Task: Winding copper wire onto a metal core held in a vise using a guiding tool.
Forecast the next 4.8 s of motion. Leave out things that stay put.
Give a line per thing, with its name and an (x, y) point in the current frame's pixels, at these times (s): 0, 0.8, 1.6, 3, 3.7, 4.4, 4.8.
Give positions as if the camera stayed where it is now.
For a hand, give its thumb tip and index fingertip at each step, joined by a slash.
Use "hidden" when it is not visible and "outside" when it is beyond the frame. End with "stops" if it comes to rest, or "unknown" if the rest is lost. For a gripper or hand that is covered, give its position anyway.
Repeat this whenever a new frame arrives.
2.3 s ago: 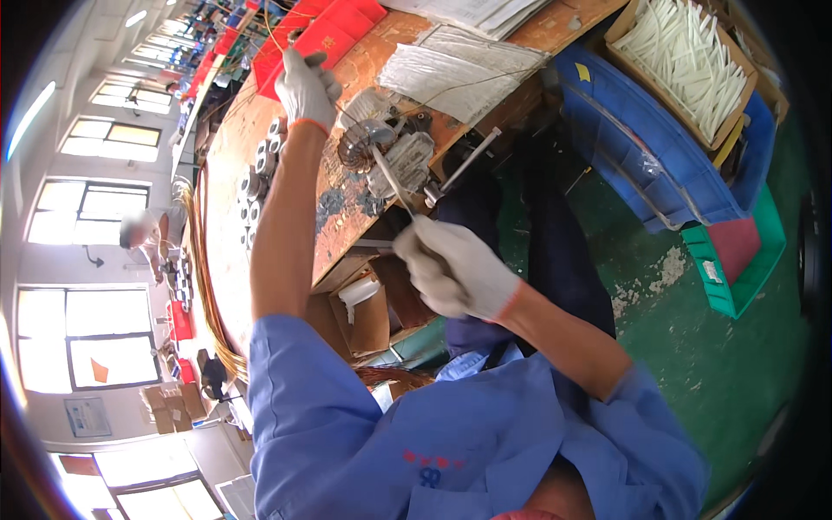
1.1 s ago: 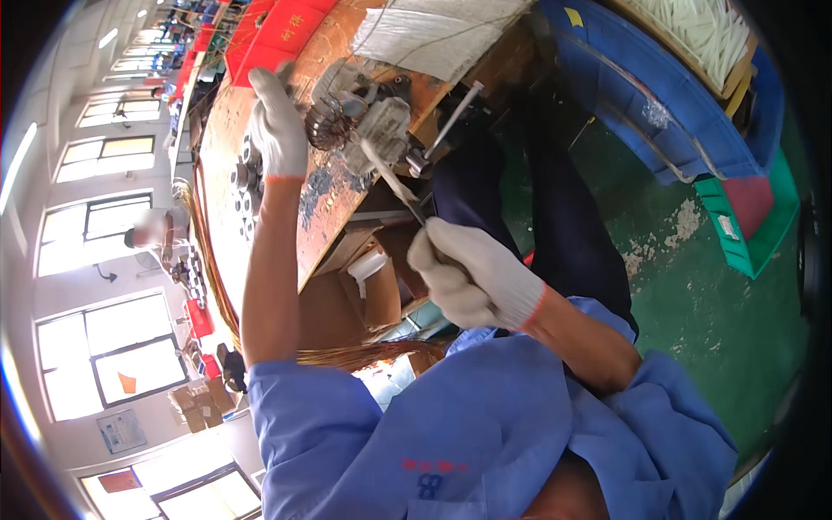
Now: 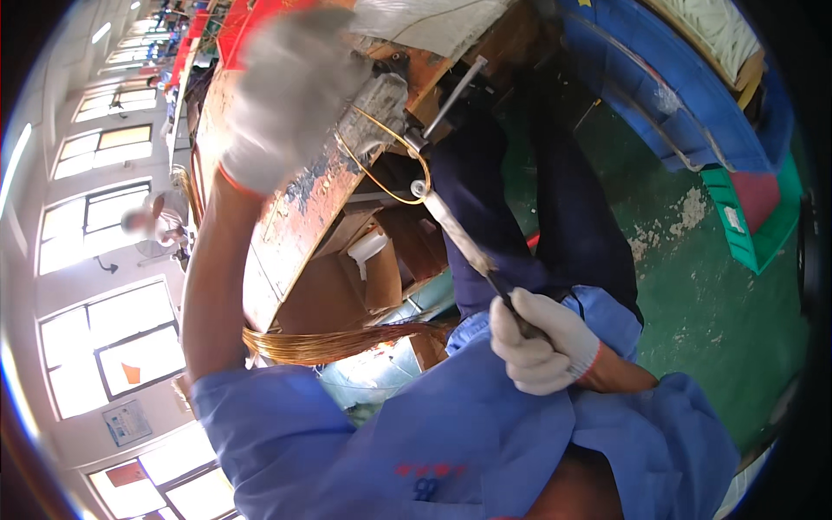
hook tool with white-wrapped shaft: (478, 260) (563, 142) (428, 136) (299, 30) (309, 11) outside (550, 105)
ring core wound with copper wire: hidden hidden (335, 83) (237, 104) hidden hidden hidden
bare grey ring core: hidden hidden hidden hidden (262, 121) (281, 137) (325, 86)
steel vise handle: (452, 99) (452, 99) (417, 150) (374, 143) (357, 138) (421, 145) (444, 144)
left hand: (338, 68)/(345, 54) outside (372, 102)/(342, 78) (219, 83)/(260, 79) (288, 105)/(273, 115) (260, 108)/(300, 106) (312, 60)/(333, 64)
right hand: (520, 286)/(516, 333) (542, 185)/(542, 189) (393, 169)/(400, 180) (294, 66)/(321, 88) (315, 58)/(330, 74) (393, 41)/(383, 34) (510, 142)/(497, 136)

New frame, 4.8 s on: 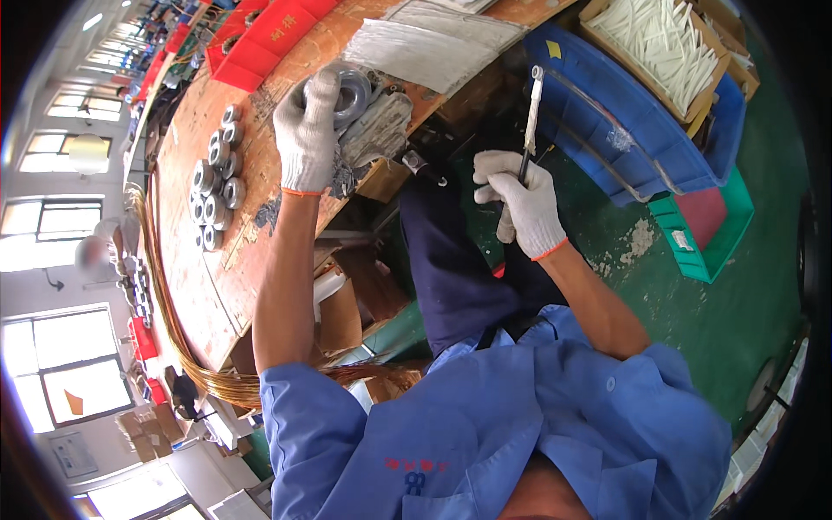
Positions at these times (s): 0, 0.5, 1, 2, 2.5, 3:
hook tool with white-wrapped shaft: (529, 140) (444, 159) (496, 121) (531, 233) (550, 220) (538, 222)
bare grey ring core: (345, 96) (341, 102) (339, 102) (333, 114) stops
steel vise handle: (430, 173) (418, 174) (433, 158) (379, 204) stops
left hand: (330, 72)/(338, 83) (345, 85)/(340, 90) (343, 84)/(341, 87) (336, 205)/(336, 208) (280, 360)/(275, 376) (255, 380)/(262, 381)
right hand: (491, 173)/(480, 167) (435, 206)/(426, 210) (459, 168)/(439, 157) (515, 250)/(504, 243) (536, 239)/(525, 233) (527, 243)/(517, 239)

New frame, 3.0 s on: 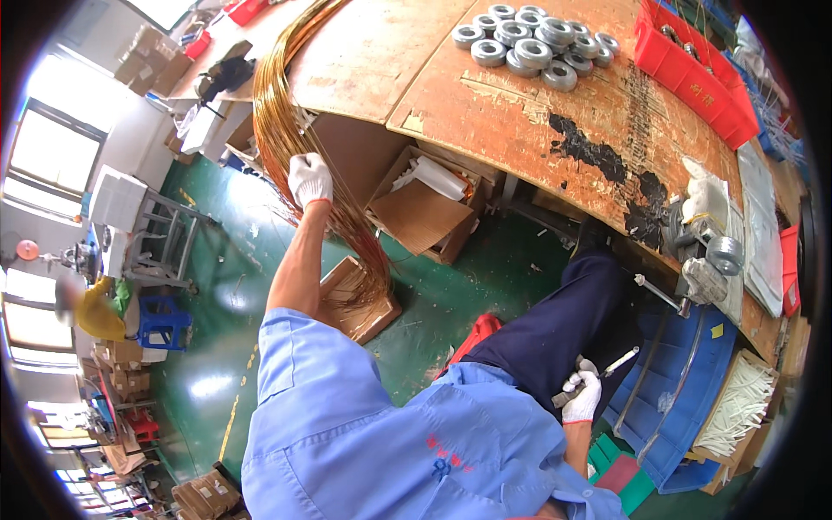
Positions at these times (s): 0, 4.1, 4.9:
hook tool with white-wrapped shaft: (603, 373) (681, 479) (669, 457)
long strand of copper wire: hidden (647, 395) (596, 390)
right hand: (583, 371)/(583, 361) (689, 471)/(688, 456) (679, 441)/(680, 424)

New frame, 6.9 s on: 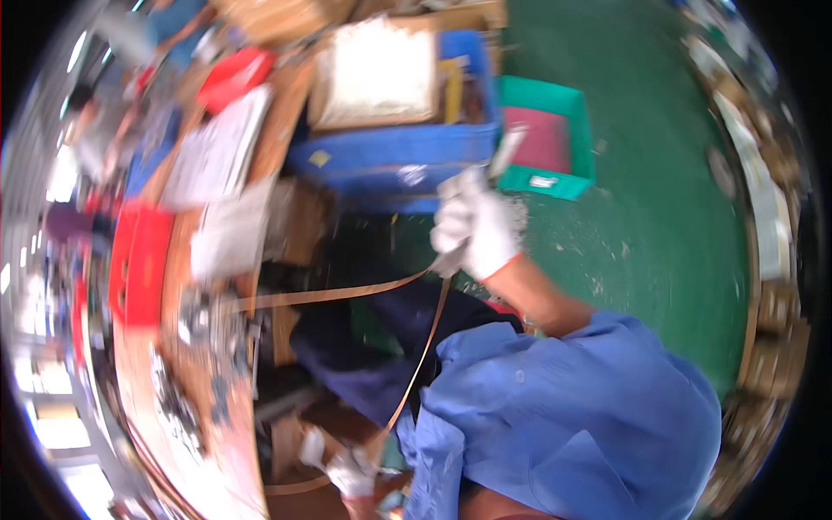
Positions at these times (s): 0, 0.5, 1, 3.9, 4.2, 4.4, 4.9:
hook tool with white-wrapped shaft: (494, 172) (703, 260) (469, 178) (192, 212) (386, 380) (277, 316) (255, 305)
long strand of copper wire: (432, 331) (440, 328) (394, 387) (349, 368) (362, 370) (351, 370) (312, 381)
left hand: (361, 446)/(348, 439) (202, 355)/(189, 347) (209, 308)/(202, 299) (185, 310)/(197, 296) (182, 293)/(195, 283) (192, 268)/(201, 265) (183, 225)/(185, 230)
right hand: (477, 169)/(478, 190) (653, 227)/(655, 222) (464, 199)/(465, 196) (195, 244)/(217, 260) (395, 388)/(405, 403) (291, 331)/(298, 341) (275, 323)/(284, 315)

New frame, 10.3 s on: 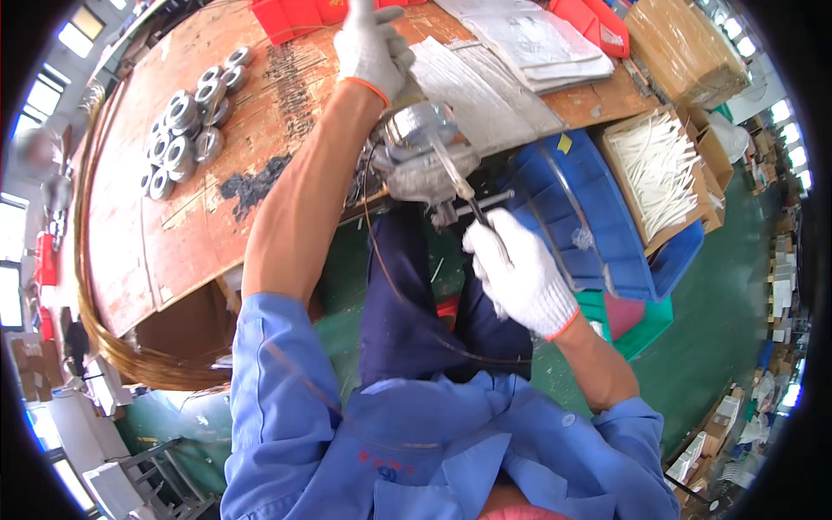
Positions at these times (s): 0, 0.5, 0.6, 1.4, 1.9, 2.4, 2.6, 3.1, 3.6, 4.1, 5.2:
hook tool with white-wrapped shaft: (463, 190) (505, 462) (479, 499) (455, 194) outside (427, 188) (456, 371) (448, 223) (498, 323) (477, 361) (538, 399)
long strand of copper wire: (403, 302) (441, 409) (483, 413) (388, 301) (485, 396) (241, 228) (401, 286) (237, 251) (450, 214) (382, 276) (567, 291)
left hand: outside/(389, 3) (347, 137)/(280, 80) (435, 173)/(374, 91) outside/(378, 10) (422, 73)/(388, 56) (334, 4)/(378, 19) outside (251, 16)/(311, 9) outside outside (527, 43)/(502, 57)
right hand: (475, 237)/(476, 252) (517, 495)/(514, 495) (509, 517)/(507, 509) (463, 232)/(458, 261) outside/(509, 516) (433, 215)/(421, 250) (474, 386)/(471, 405) (464, 252)/(444, 285) (510, 365)/(503, 389) (494, 402)/(487, 419) (555, 432)/(547, 444)

